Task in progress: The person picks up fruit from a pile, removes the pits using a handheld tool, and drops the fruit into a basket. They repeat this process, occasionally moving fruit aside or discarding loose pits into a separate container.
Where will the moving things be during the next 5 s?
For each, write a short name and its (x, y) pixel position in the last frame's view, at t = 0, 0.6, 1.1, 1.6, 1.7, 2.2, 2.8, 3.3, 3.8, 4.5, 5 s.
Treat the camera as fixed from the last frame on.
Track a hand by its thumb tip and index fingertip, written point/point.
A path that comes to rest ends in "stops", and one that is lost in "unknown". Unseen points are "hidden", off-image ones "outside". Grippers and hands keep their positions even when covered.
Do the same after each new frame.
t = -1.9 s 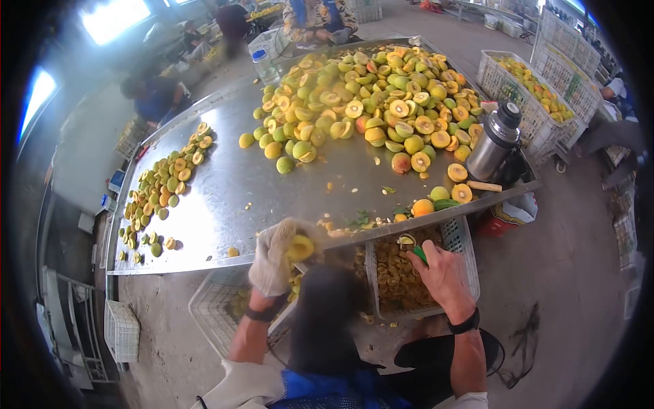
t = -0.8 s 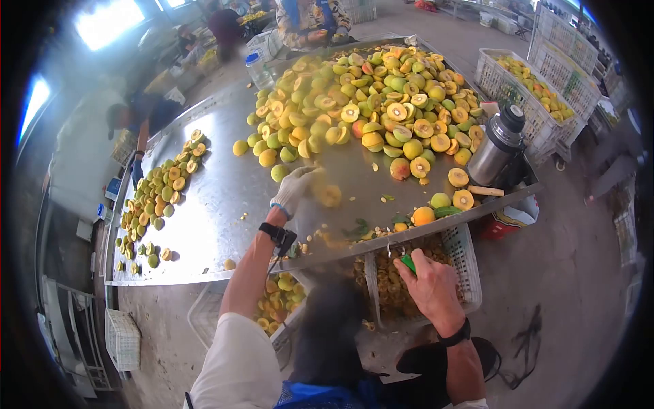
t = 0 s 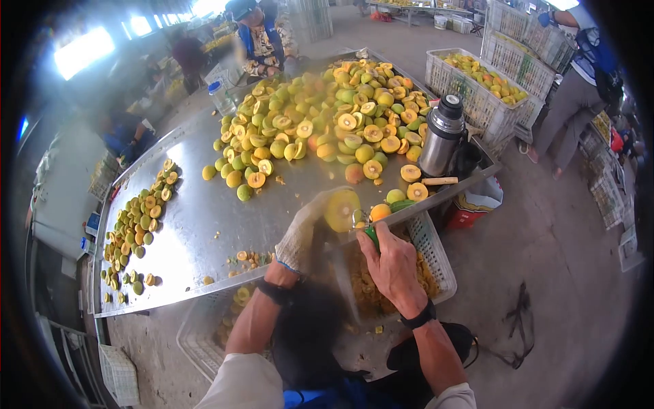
green-handled pitting tool: (370, 232) (353, 235) (362, 232) (357, 246) (360, 245) (367, 252) (375, 260) (390, 242) (375, 246) (371, 211) (360, 228)
yellow-green peach half: (342, 211) (343, 226) (347, 218) (349, 227) (353, 228) (357, 234) (336, 220) hidden hidden hidden hidden
orange-yellow peach half: (301, 213) (310, 219) (310, 219) (310, 219) (310, 219) (310, 219) (310, 219) (310, 219) (315, 222) (334, 195) (340, 213)
left hand: (321, 189)/(345, 193) (323, 199)/(342, 210) (321, 197)/(348, 194) (337, 200)/(361, 214) (349, 204)/(366, 217) (360, 209)/(373, 229) (319, 194)/(343, 199) (240, 265)/(239, 263) (314, 230)/(314, 209) (339, 192)/(346, 181) (322, 188)/(354, 195)
right hand: (359, 236)/(374, 240) (345, 241)/(361, 241) (351, 237)/(356, 231) (347, 248)/(352, 254) (353, 247)/(353, 257) (354, 253)/(356, 273) (368, 264)/(383, 269) (381, 243)/(397, 252) (366, 250)/(383, 255) (360, 215)/(371, 217) (352, 231)/(364, 232)

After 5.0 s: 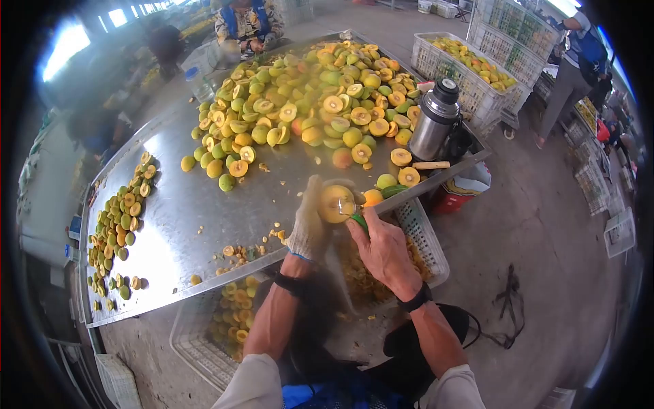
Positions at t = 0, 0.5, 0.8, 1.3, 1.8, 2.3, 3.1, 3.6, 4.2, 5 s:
green-handled pitting tool: (358, 219) (359, 219) (366, 231) (378, 249) (388, 266) (390, 273) (377, 230) (397, 207) (387, 225) (375, 247)
orange-yellow peach half: (336, 203) (346, 202) (356, 206) (371, 213) (253, 252) hidden hidden hidden hidden hidden
yellow peach half: (238, 168) (238, 168) (238, 168) (238, 168) (238, 168) (238, 168) (257, 168) (354, 193) (375, 207) (377, 223)
left hand: (316, 177)/(350, 183) (334, 185)/(355, 188) (346, 187)/(367, 193) (356, 181)/(387, 204) (228, 233)/(263, 232) (219, 295)/(221, 296) (259, 168)/(250, 160) (353, 185)/(366, 179) (357, 180)/(383, 193) (366, 190)/(388, 214)
right hand: (350, 223)/(362, 223) (349, 224)/(360, 223) (355, 231)/(356, 228) (367, 231)/(373, 263) (379, 270)/(394, 270) (384, 277)/(393, 277) (373, 237)/(376, 219) (388, 214)/(394, 207) (378, 230)/(388, 230) (367, 243)/(373, 267)

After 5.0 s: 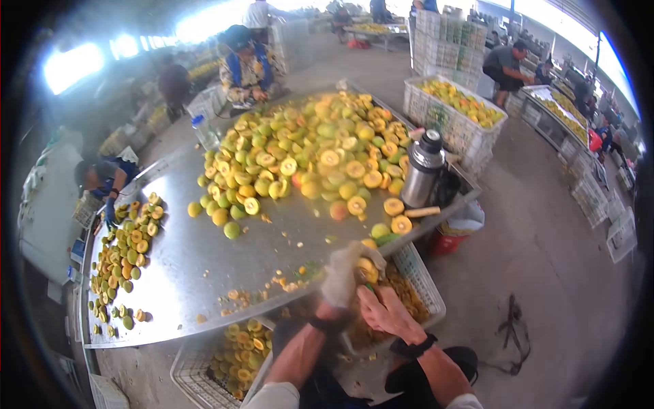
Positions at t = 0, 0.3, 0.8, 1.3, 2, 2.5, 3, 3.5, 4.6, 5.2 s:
green-handled pitting tool: (366, 291) (360, 300) (395, 275) (387, 286) (369, 277) (343, 257) (340, 271) (336, 273) (382, 305) (399, 316)
yellow peach half: (366, 271) (355, 262) hidden hidden hidden hidden hidden hidden hidden hidden
yellow peach half: hidden hidden (281, 188) (281, 188) (276, 199) (313, 234) (327, 257) (332, 256) (244, 300) hidden
left hand: (355, 243)/(377, 262) (347, 235)/(367, 256) (234, 319)/(232, 318) (254, 244)/(251, 238) (279, 204)/(274, 189) (320, 238)/(322, 218) (304, 247)/(327, 237) (312, 243)/(333, 239) (248, 285)/(254, 290) (323, 229)/(320, 217)
right hand: (359, 288)/(364, 309) (356, 301)/(368, 324) (385, 276)/(387, 290) (377, 288)/(383, 283) (368, 284)/(371, 270) (335, 263)/(345, 265) (332, 277)/(342, 276) (328, 279)/(337, 272) (374, 306)/(386, 305) (403, 326)/(406, 318)

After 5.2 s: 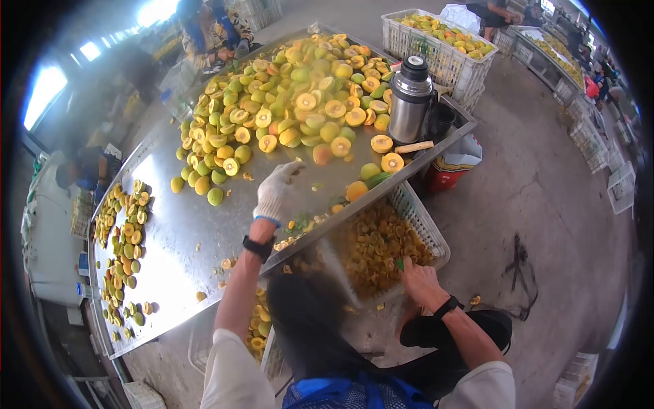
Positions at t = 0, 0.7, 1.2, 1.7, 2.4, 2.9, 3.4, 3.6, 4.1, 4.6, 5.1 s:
green-handled pitting tool: (401, 264) (379, 217) (354, 227) (357, 230) (380, 246) (426, 262) (433, 253) (445, 250) (469, 255) (450, 257) (394, 252)
red-blushed peach half: (323, 153) (317, 170) (307, 208) hidden hidden hidden hidden hidden hidden hidden hidden
left hand: (303, 178)/(299, 165) (297, 157)/(322, 153) (299, 191)/(315, 186) (233, 310)/(242, 310) (283, 357)/(284, 360) (284, 340)/(285, 338) (400, 331)/(402, 324) (414, 313)/(408, 308) (404, 301)/(395, 291) (412, 319)/(414, 315) (227, 337)/(224, 318)
right hand: (407, 274)/(408, 265) (374, 228)/(381, 219) (347, 233)/(357, 228) (350, 234)/(357, 232) (372, 252)/(380, 252) (416, 265)/(424, 259) (426, 256)/(439, 253) (443, 254)/(453, 253) (460, 261)/(474, 261) (442, 261)/(455, 261) (385, 256)/(399, 255)

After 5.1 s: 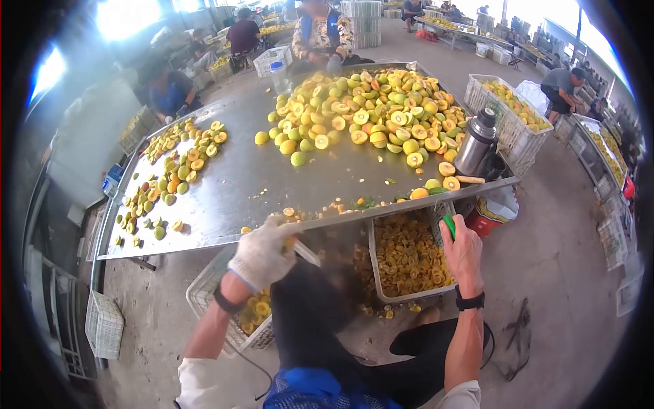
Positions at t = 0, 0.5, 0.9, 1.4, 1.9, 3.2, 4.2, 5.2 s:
green-handled pitting tool: (450, 224) (425, 196) (439, 190) (441, 192) (441, 193) (441, 191) (425, 187) (414, 212)
bunch of peach halves: hidden (397, 136) (397, 136) (403, 140) (378, 167) (366, 178) stops
yellow peach half: hidden hidden hidden hidden hidden hidden (396, 158) (408, 196)
left hand: (291, 246)/(298, 229) (347, 154)/(345, 143) (408, 109)/(402, 101) (418, 117)/(410, 111) (387, 122)/(387, 117) (355, 105)/(346, 98) (394, 153)/(404, 151) (393, 168)/(414, 188)
right hand: (443, 224)/(452, 228) (419, 199)/(429, 200) (434, 192)/(442, 186) (435, 191)/(441, 188) (434, 191)/(442, 190) (433, 191)/(440, 190) (423, 190)/(427, 194) (406, 218)/(410, 235)

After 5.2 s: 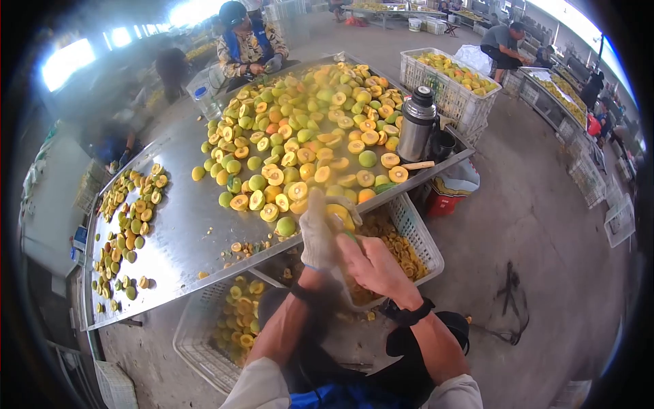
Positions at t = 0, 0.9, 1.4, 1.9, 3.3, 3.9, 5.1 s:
green-handled pitting tool: (347, 234) (230, 303) (323, 248) (339, 237) (327, 228) (347, 246) (379, 236)
yellow peach half: (338, 217) (205, 319) hidden hidden hidden hidden hidden
yellow peach half: hidden hidden hidden (267, 207) (304, 216) (341, 229) hidden
left hand: (313, 192)/(345, 205) (192, 302)/(211, 304) (232, 212)/(232, 209) (263, 205)/(258, 195) (288, 202)/(303, 195) (312, 206)/(350, 216) (242, 229)/(239, 222)
right hand: (339, 244)/(349, 260) (227, 310)/(244, 304) (315, 255)/(332, 253) (332, 243)/(349, 244) (318, 233)/(333, 234) (338, 249)/(346, 258) (371, 236)/(377, 255)

